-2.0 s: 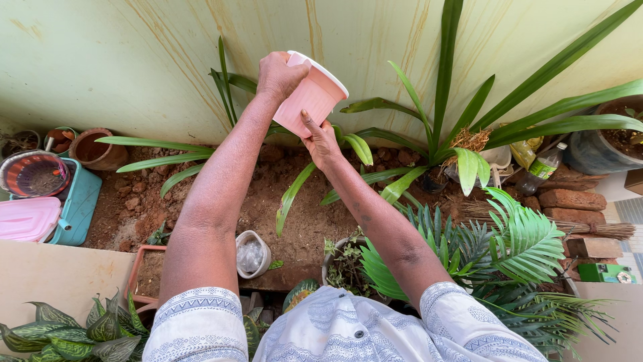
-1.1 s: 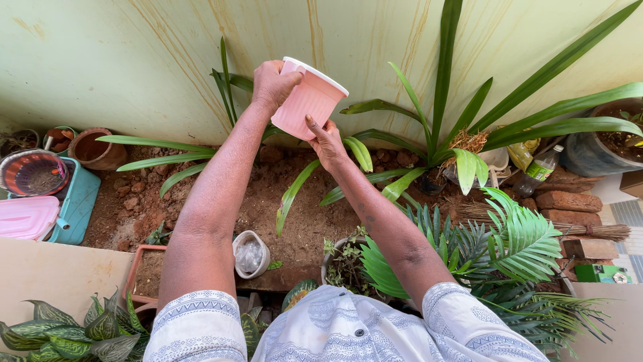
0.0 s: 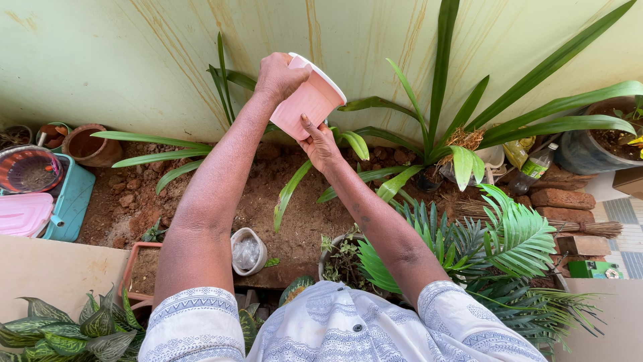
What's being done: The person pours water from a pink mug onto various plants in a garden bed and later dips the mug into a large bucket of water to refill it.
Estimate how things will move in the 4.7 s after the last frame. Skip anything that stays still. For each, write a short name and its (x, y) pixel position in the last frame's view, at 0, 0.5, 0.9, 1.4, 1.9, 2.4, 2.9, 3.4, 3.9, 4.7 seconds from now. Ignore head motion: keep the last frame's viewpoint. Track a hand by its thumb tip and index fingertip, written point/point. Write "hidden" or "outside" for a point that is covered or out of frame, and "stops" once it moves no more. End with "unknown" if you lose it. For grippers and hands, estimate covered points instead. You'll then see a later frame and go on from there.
pink plastic mug: (307, 98) (310, 97) (309, 99) (309, 101) (333, 114) (346, 117) (365, 113) (386, 113) (393, 109) (392, 106)
left hand: (306, 69)/(296, 77) (308, 70)/(300, 77) (303, 73)/(297, 79) (295, 78)/(290, 84) (328, 100)/(323, 105) (349, 121)/(338, 110) (365, 132)/(352, 117) (391, 134)/(373, 122) (400, 130)/(377, 122) (401, 125)/(382, 120)
right hand: (306, 117)/(304, 116) (308, 117)/(307, 115) (309, 120)/(311, 117) (315, 125)/(341, 114) (315, 124)/(324, 108) (359, 126)/(363, 110) (398, 108)/(397, 96) (422, 92)/(418, 88) (415, 85)/(423, 83) (405, 78)/(418, 72)

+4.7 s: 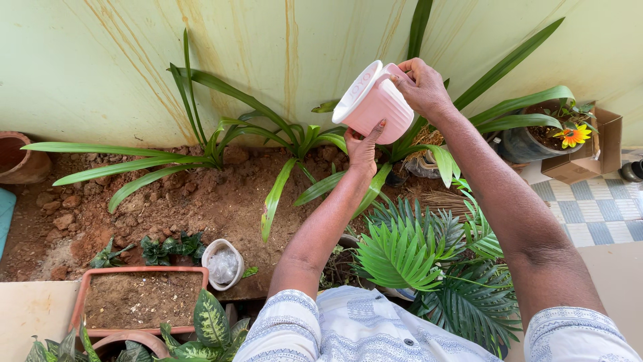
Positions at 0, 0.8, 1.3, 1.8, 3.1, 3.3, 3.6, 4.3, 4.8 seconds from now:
pink plastic mug: (375, 105) (374, 102) (373, 106) (378, 106) (375, 108) (375, 109) (372, 107) (360, 108) (342, 110)
left hand: (384, 124)/(360, 118) (383, 122)/(357, 119) (383, 125)/(353, 117) (386, 127)/(359, 120) (383, 128)/(356, 120) (382, 129)/(355, 121) (379, 128)/(354, 122) (346, 125)/(336, 120) (325, 127)/(316, 123)
right hand: (392, 77)/(401, 71) (389, 74)/(398, 67) (400, 86)/(406, 78) (399, 87)/(406, 75) (400, 93)/(408, 82) (397, 93)/(405, 82) (391, 92)/(398, 78) (376, 91)/(386, 87) (343, 108)/(357, 100)

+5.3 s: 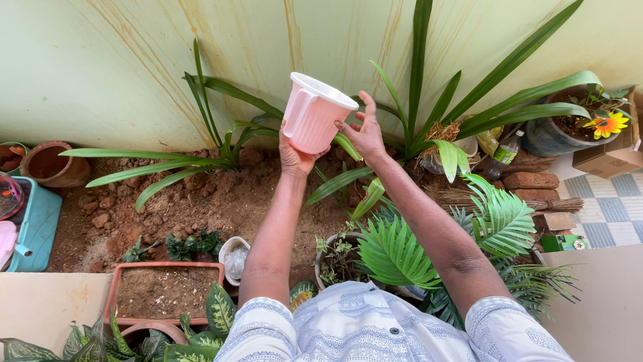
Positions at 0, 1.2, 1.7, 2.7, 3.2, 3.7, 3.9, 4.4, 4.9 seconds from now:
pink plastic mug: (315, 113) (290, 111) (295, 103) (298, 113) (304, 116) (304, 115) (304, 112) (302, 103) (300, 102)
left hand: (283, 126)/(304, 117) (255, 117)/(272, 119) (263, 108)/(270, 112) (264, 114)/(281, 113) (294, 116)/(283, 112) (291, 113)/(281, 110) (294, 103)/(282, 103) (301, 84)/(286, 84) (302, 82)/(286, 80)
right hand: (337, 124)/(364, 94) (323, 110)/(321, 110) (330, 102)/(325, 101) (323, 109)/(326, 108) (323, 111)/(329, 108) (316, 129)/(339, 115) (306, 133)/(318, 119) (299, 120)/(306, 118) (297, 121)/(300, 122)

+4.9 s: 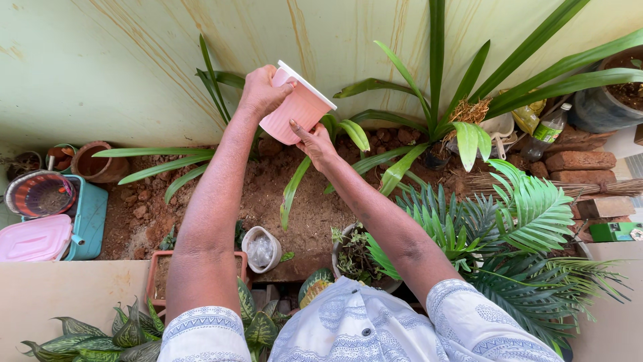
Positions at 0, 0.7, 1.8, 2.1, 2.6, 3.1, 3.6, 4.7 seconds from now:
pink plastic mug: (295, 105) (297, 104) (298, 105) (300, 105) (298, 110) (311, 106) (327, 99) (369, 77)
left hand: (294, 85)/(278, 84) (296, 84)/(283, 79) (300, 86)/(286, 80) (302, 87)/(290, 80) (287, 94)/(276, 94) (305, 96)/(296, 99) (311, 94)/(309, 91) (368, 88)/(349, 87)
right hand: (293, 124)/(300, 122) (292, 122)/(300, 123) (295, 124)/(298, 126) (297, 124)/(298, 125) (295, 129)/(314, 120) (295, 116)/(300, 109) (332, 91)/(327, 87) (374, 41)/(380, 50)

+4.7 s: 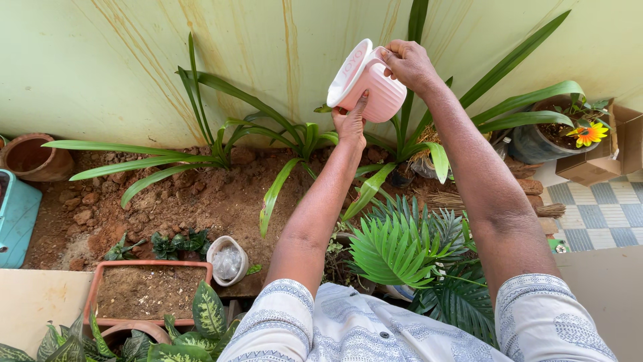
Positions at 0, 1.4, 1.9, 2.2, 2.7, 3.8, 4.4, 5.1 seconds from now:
pink plastic mug: (369, 84) (363, 87) (363, 88) (366, 89) (362, 91) (363, 92) (360, 93) (375, 103)
left hand: (366, 95)/(344, 94) (366, 99)/(345, 104) (367, 100)/(342, 106) (371, 102)/(345, 104) (363, 107)/(344, 109) (366, 110)/(347, 109) (364, 110)/(338, 107) (356, 130)/(350, 118)
right hand: (381, 51)/(384, 60) (371, 54)/(372, 58) (377, 56)/(378, 61) (384, 56)/(384, 64) (366, 62)/(369, 64) (377, 65)/(379, 68) (384, 69)/(382, 78) (401, 82)/(404, 92)

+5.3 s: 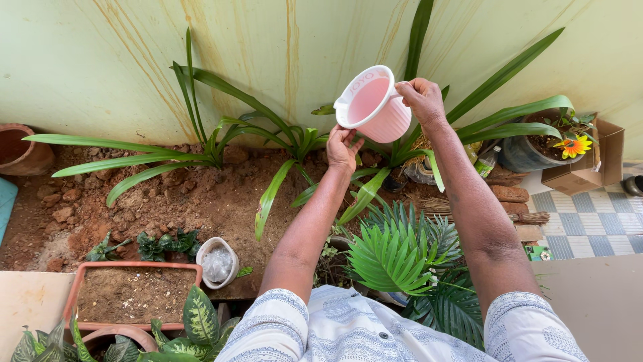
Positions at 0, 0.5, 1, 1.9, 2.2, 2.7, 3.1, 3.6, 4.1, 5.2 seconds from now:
pink plastic mug: (375, 105) (363, 111) (358, 112) (369, 101) (368, 98) (366, 88) (364, 86) (363, 84) stops
left hand: (346, 131)/(345, 118) (368, 138)/(334, 114) (368, 133)/(338, 114) (372, 128)/(351, 112) (368, 123)/(352, 110) (364, 117)/(352, 105) (360, 114)/(350, 103) (358, 110)/(351, 100) (355, 105)/(349, 96) (349, 115)/(343, 98)
right hand: (399, 85)/(402, 94) (399, 82)/(401, 98) (390, 110)/(407, 106) (368, 137)/(400, 79) (368, 133)/(393, 73) (368, 126)/(389, 62) (367, 124)/(381, 59) (367, 120)/(378, 56) (363, 116)/(373, 51) (361, 120)/(392, 55)

